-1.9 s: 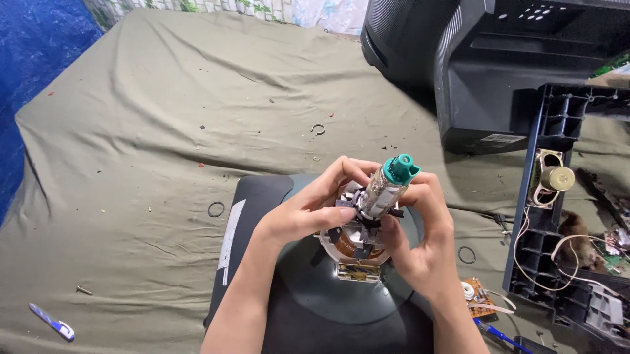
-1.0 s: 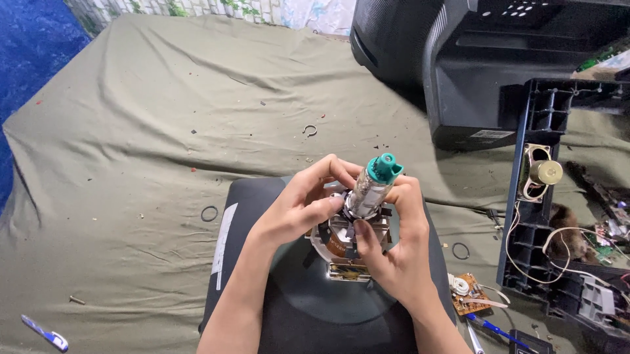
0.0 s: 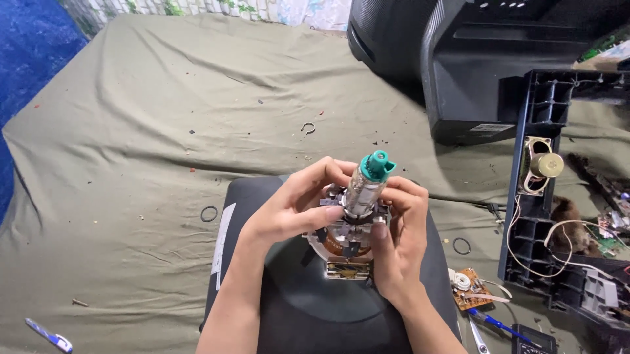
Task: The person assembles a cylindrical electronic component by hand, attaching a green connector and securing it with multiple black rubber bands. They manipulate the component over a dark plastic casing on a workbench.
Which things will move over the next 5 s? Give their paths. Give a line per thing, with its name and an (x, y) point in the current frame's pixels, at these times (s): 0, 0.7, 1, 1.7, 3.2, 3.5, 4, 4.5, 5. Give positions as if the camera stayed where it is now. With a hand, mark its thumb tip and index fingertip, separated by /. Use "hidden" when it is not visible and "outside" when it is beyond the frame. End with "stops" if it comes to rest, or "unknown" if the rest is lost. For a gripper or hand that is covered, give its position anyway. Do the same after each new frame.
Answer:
white deflection yoke with copper coils: (348, 236) (359, 233) (356, 230) (347, 235) (357, 237) (366, 234) (377, 229) (380, 227) (370, 233)
left hand: (337, 211)/(347, 192) (347, 210)/(344, 192) (338, 208)/(346, 189) (333, 213)/(341, 194) (343, 216)/(343, 196) (351, 214)/(343, 194) (354, 220)/(368, 176) (355, 215)/(365, 176) (352, 218)/(347, 195)
right hand: (381, 225)/(379, 193) (385, 225)/(377, 198) (372, 218)/(375, 202) (359, 222)/(377, 211) (394, 254)/(384, 202) (440, 277)/(438, 256) (508, 314)/(500, 305) (469, 258)/(466, 248) (461, 250)/(464, 242)

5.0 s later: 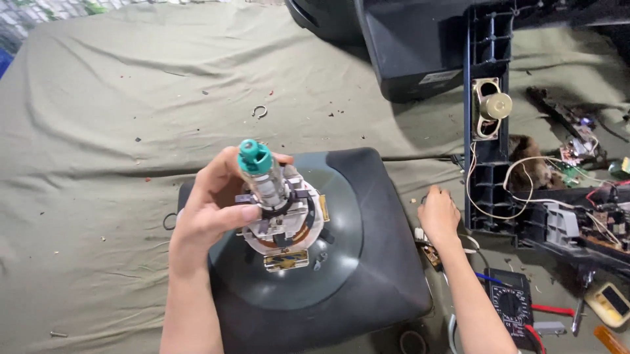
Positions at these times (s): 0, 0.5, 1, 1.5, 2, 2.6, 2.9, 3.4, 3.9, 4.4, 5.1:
thin black ring: (426, 200) (411, 181) (359, 241) (347, 293) (337, 290) (346, 242) (307, 183) (253, 171) (267, 207) (257, 212) (261, 213)
white deflection yoke with copper coils: (282, 222) (278, 223) (278, 223) (276, 227) (276, 231) (273, 234) (267, 242) (262, 241) (253, 241) (255, 238) (260, 239)
left hand: (256, 212)/(254, 186) (257, 209)/(247, 188) (258, 211)/(247, 188) (255, 213)/(251, 189) (252, 216)/(252, 192) (248, 217)/(252, 192) (243, 221)/(252, 193) (239, 220)/(248, 193) (219, 216)/(244, 194) (235, 206)/(243, 193) (232, 200)/(246, 192)
right hand: (428, 207)/(430, 198) (423, 185)/(423, 171) (378, 243)/(374, 227) (359, 311)/(367, 303) (351, 299)/(356, 302) (341, 259)/(359, 245) (301, 215)/(319, 147) (252, 203)/(255, 148) (269, 221)/(292, 205) (271, 213)/(269, 195) (275, 217)/(286, 206)

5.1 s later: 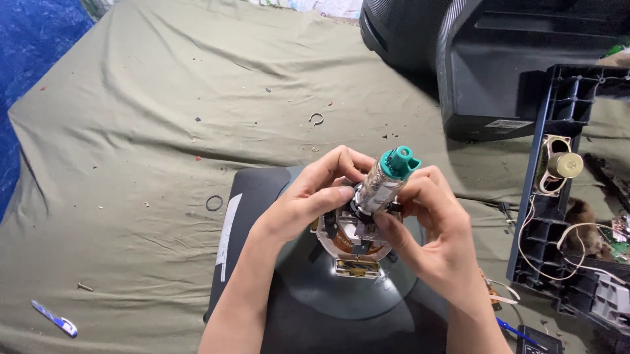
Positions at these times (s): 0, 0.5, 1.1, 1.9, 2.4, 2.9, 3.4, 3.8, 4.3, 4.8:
left hand: (350, 191)/(355, 187) (359, 187)/(354, 187) (373, 194)/(383, 178) (371, 186)/(379, 177) (356, 190)/(360, 178) (360, 204)/(380, 166) (360, 206)/(366, 194) (324, 187)/(357, 158) (273, 126)/(332, 145) (283, 136)/(334, 157)
right hand: (380, 216)/(387, 209) (383, 218)/(392, 202) (397, 214)/(401, 193) (397, 241)/(390, 221) (401, 247)/(381, 221) (416, 246)/(390, 222) (412, 252)/(376, 225) (406, 225)/(394, 177) (382, 216)/(353, 175) (370, 225)/(375, 158)

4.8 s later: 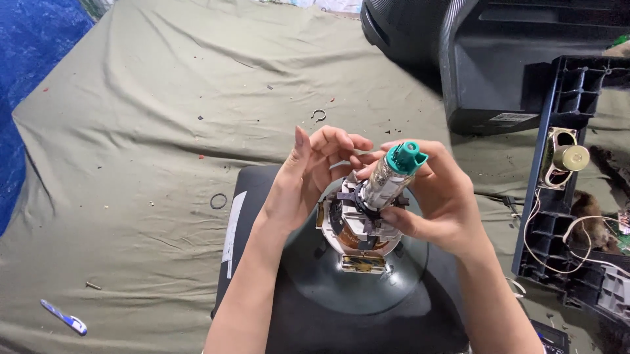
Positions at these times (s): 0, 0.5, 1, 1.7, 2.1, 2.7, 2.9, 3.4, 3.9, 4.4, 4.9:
thin black ring: (373, 205) (376, 209) (385, 210) (389, 208) (387, 206) (385, 207) (384, 205) (390, 200) stops
left hand: (297, 130)/(347, 151) (344, 181)/(364, 164) (365, 220)/(346, 176) (356, 185)/(351, 175) (391, 232)/(361, 186) (395, 242)/(359, 194) (393, 230)/(357, 177) (363, 210)/(353, 180) (374, 220)/(367, 201) (374, 211)/(368, 211) (374, 222)/(365, 201)
right hand: (385, 218)/(389, 151) (386, 219)/(398, 163) (429, 209)/(404, 184) (426, 234)/(419, 215) (426, 226)/(424, 207) (415, 224)/(416, 213) (411, 234)/(410, 225) (408, 232)/(411, 173) (384, 230)/(415, 171) (384, 230)/(412, 175) (386, 237)/(423, 202)

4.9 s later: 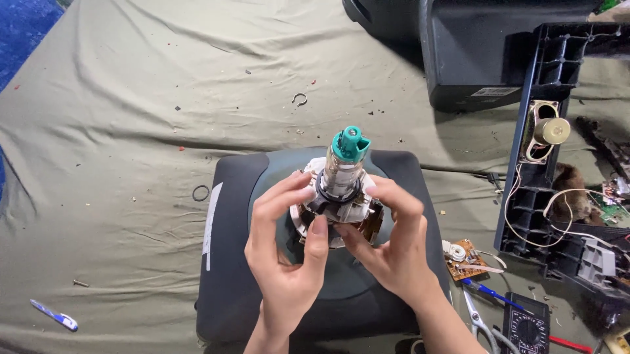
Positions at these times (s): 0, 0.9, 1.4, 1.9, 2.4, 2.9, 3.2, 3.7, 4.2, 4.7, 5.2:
left hand: (318, 217)/(310, 196) (288, 221)/(324, 207) (273, 223)/(323, 209) (267, 222)/(322, 205) (270, 223)/(321, 206) (280, 221)/(329, 206) (293, 217)/(337, 211) (319, 224)/(340, 209) (316, 223)/(329, 208) (335, 251)/(324, 209) (343, 235)/(340, 212)
right hand: (342, 229)/(374, 192) (343, 226)/(355, 204) (344, 227)/(357, 202) (344, 225)/(358, 199) (349, 226)/(366, 205) (345, 223)/(357, 200) (344, 226)/(352, 201) (348, 223)/(365, 196) (336, 235)/(360, 204) (331, 245)/(352, 209) (357, 233)/(362, 205)

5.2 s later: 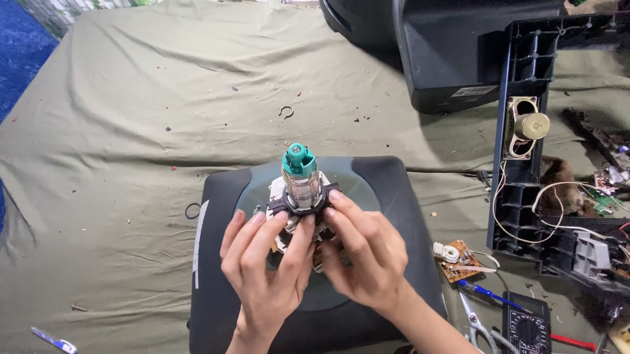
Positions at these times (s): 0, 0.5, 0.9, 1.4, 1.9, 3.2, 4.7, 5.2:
thin black ring: (304, 203) (306, 202) (306, 202) (307, 205) (301, 204) (291, 204) (309, 203) (298, 208)
white deflection yoke with copper coils: (304, 221) (308, 223) (309, 223) (309, 228) (293, 229) (288, 225) (308, 223) (308, 223)
left hand: (312, 243)/(309, 221) (302, 231)/(310, 220) (303, 230)/(309, 220) (290, 251)/(284, 228) (276, 244)/(253, 212) (281, 239)/(276, 212) (280, 247)/(281, 229) (267, 268)/(259, 229)
right hand: (327, 240)/(329, 213) (345, 228)/(334, 210) (344, 224)/(330, 208) (351, 249)/(331, 208) (337, 198)/(325, 183) (283, 221)/(279, 187) (339, 177)/(330, 171) (317, 261)/(315, 220)

